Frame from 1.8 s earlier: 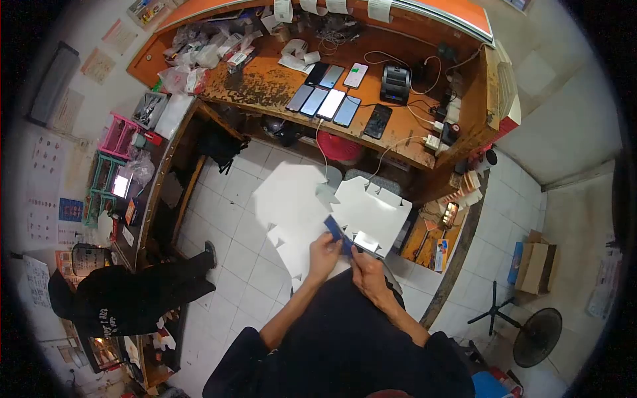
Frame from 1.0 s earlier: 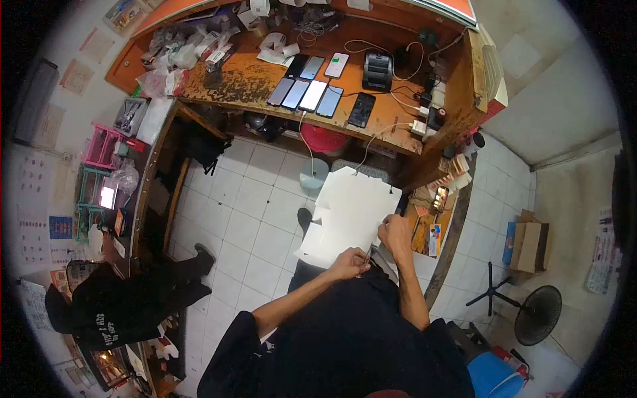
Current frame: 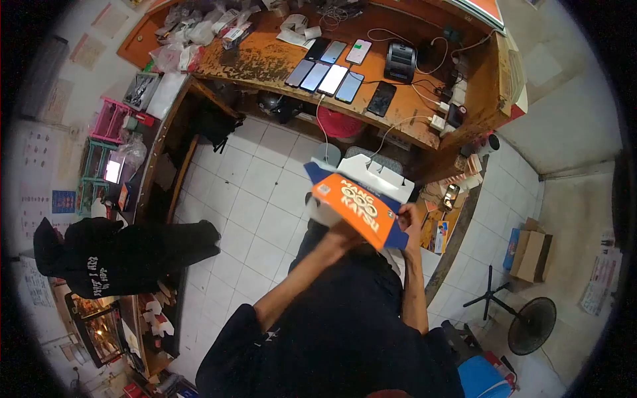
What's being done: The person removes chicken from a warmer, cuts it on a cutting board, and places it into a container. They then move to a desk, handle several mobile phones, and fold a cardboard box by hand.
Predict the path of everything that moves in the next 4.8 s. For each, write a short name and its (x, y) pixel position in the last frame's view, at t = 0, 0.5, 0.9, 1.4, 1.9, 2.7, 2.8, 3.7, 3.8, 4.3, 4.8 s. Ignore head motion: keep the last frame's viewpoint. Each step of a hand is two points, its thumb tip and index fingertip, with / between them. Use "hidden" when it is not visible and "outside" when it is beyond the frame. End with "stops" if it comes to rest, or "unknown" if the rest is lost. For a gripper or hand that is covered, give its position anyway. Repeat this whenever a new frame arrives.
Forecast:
blue and orange cardboard food box with white interior: (353, 207) (321, 165) (284, 193) (290, 243) (296, 244) (309, 240) (308, 244) (330, 229) (319, 227) (295, 186) (397, 234)
left hand: (354, 229)/(360, 218) (292, 199)/(297, 188) (307, 228)/(299, 211) (319, 223)/(316, 223) (331, 238)/(327, 226) (343, 250)/(340, 236) (342, 252)/(341, 237) (304, 205)/(294, 177) (306, 218)/(299, 189) (271, 205)/(283, 194) (342, 201)/(332, 180)
right hand: (387, 222)/(399, 215) (396, 207)/(414, 166) (345, 210)/(340, 203) (334, 234)/(334, 219) (339, 245)/(338, 231) (350, 209)/(350, 208) (346, 221)/(348, 219) (350, 202)/(344, 187) (341, 201)/(332, 187) (338, 239)/(346, 238) (387, 257)/(391, 253)

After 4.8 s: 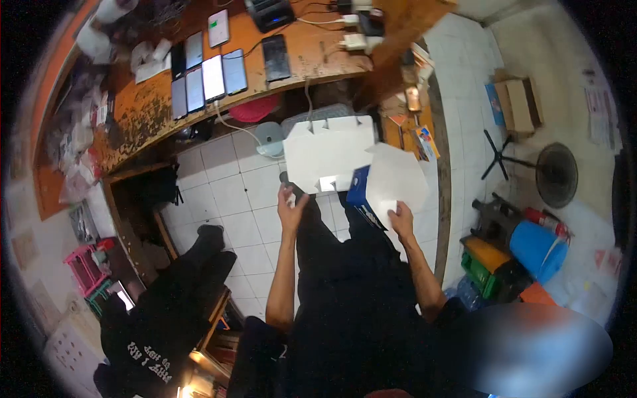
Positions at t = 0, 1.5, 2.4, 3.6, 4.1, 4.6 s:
blue and orange cardboard food box with white interior: (386, 184) (145, 117) stops
blue and orange cardboard food box with white interior: (326, 152) (298, 170) (286, 192) (256, 225) (309, 206) (318, 207)
left hand: (311, 198)/(287, 182) (278, 191)/(274, 182) (268, 214)/(257, 208) (324, 214)/(321, 207) (361, 222)/(355, 217) (371, 224)/(363, 216)
right hand: (390, 212)/(391, 204) (325, 144)/(324, 115) (327, 188)/(313, 177) (351, 234)/(339, 212) (360, 221)/(363, 218) (361, 201)/(362, 195)

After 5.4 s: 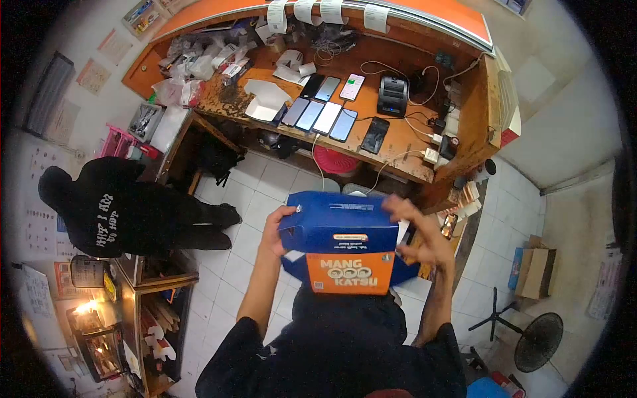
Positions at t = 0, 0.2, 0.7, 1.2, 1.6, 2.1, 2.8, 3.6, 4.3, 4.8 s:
blue and orange cardboard food box with white interior: (343, 239) (323, 196) (300, 250) (313, 267) (308, 268) (305, 273) (312, 272) (337, 215) (268, 127) (248, 117)
left hand: (281, 203)/(305, 207) (297, 217)/(302, 209) (320, 263)/(315, 248) (339, 256)/(336, 250) (342, 260)/(339, 259) (338, 270)/(333, 256) (341, 268)/(333, 250) (303, 215)/(285, 171) (246, 148)/(258, 127) (226, 130)/(236, 105)
right hand: (399, 246)/(400, 219) (410, 227)/(427, 189) (358, 247)/(355, 248) (351, 265)/(351, 252) (351, 268)/(348, 251) (322, 259)/(328, 237) (331, 260)/(332, 250) (321, 195)/(307, 186) (237, 124)/(234, 120) (243, 111)/(246, 112)

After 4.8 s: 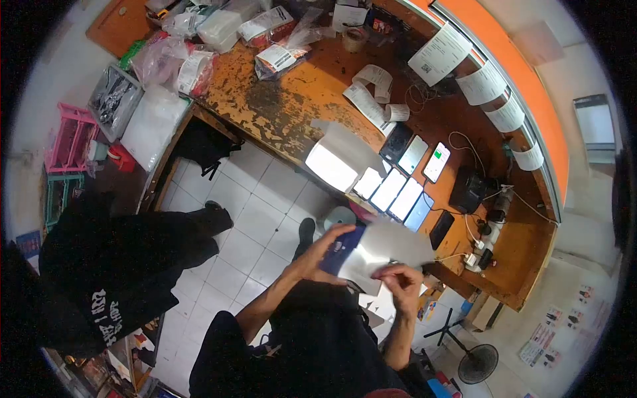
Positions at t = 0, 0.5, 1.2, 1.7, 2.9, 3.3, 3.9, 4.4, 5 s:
blue and orange cardboard food box with white interior: (341, 157) (341, 157) (315, 147) (312, 151) hidden hidden hidden hidden hidden
blue and orange cardboard food box with white interior: (370, 254) (384, 205) (342, 154) (337, 153) (337, 154) (338, 153) (343, 144) stops
left hand: (346, 284)/(354, 228) (321, 159)/(312, 143) (309, 150)/(308, 148) (307, 148)/(307, 144) (306, 165)/(308, 152) (306, 165)/(308, 158) (302, 154)/(299, 148) (346, 302)/(343, 296) (378, 320)/(373, 314)
right hand: (386, 276)/(387, 273) (384, 209)/(388, 205) (361, 162)/(369, 157) (339, 154)/(353, 151) (313, 174)/(315, 170) (313, 179)/(314, 178) (385, 294)/(391, 291) (412, 301)/(418, 301) (417, 302)/(421, 300)

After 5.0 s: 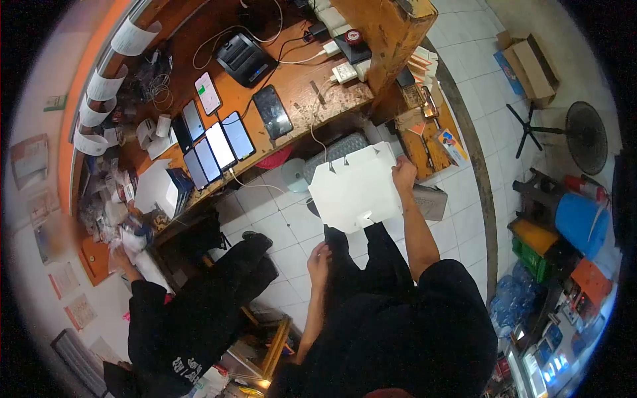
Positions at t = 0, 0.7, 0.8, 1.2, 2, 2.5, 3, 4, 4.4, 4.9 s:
blue and orange cardboard food box with white interior: (356, 188) (352, 233) (308, 238) (239, 282) (308, 252) (323, 272) (320, 271) (251, 286) (303, 296) (296, 290)
left hand: (326, 248)/(326, 243) (313, 243)/(329, 234) (314, 260)/(314, 251) (296, 286)/(295, 284) (370, 284)/(360, 274) (366, 282)/(358, 268) (364, 281)/(360, 267) (305, 324)/(289, 313) (336, 291)/(332, 287) (326, 286)/(323, 286)
right hand: (395, 169)/(398, 161) (366, 260)/(350, 256) (358, 268)/(346, 265) (328, 296)/(316, 289) (332, 255)/(343, 241) (359, 273)/(360, 262) (357, 271)/(355, 262) (303, 312)/(290, 298) (337, 279)/(335, 274) (341, 294)/(337, 287)

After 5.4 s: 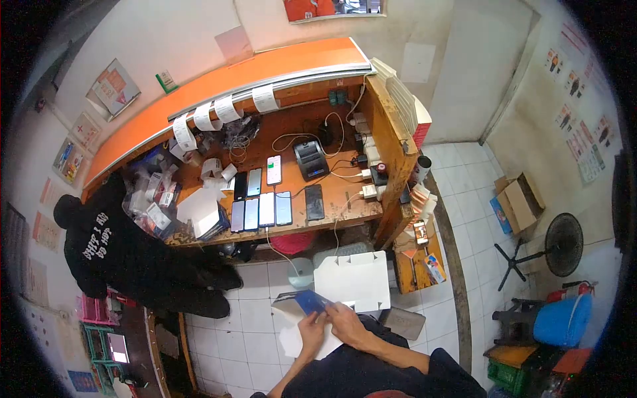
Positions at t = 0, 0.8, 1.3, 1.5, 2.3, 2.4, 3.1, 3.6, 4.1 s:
blue and orange cardboard food box with white interior: (304, 318) (314, 318) (321, 317) (319, 319) (326, 315) (326, 317) (330, 313) (330, 304) (341, 275)
left hand: (324, 314)/(325, 314) (346, 322)/(341, 312) (349, 322)/(346, 315) (348, 321)/(346, 310) (352, 318)/(350, 306) (351, 317)/(349, 304) (349, 314)/(348, 300) (326, 320)/(321, 273) (346, 318)/(311, 264)
right hand: (334, 320)/(328, 305) (325, 294)/(328, 292) (329, 288)/(324, 285) (327, 306)/(325, 301) (337, 306)/(338, 299) (337, 308)/(339, 300) (340, 305)/(339, 290) (346, 310)/(316, 291) (373, 300)/(366, 299)

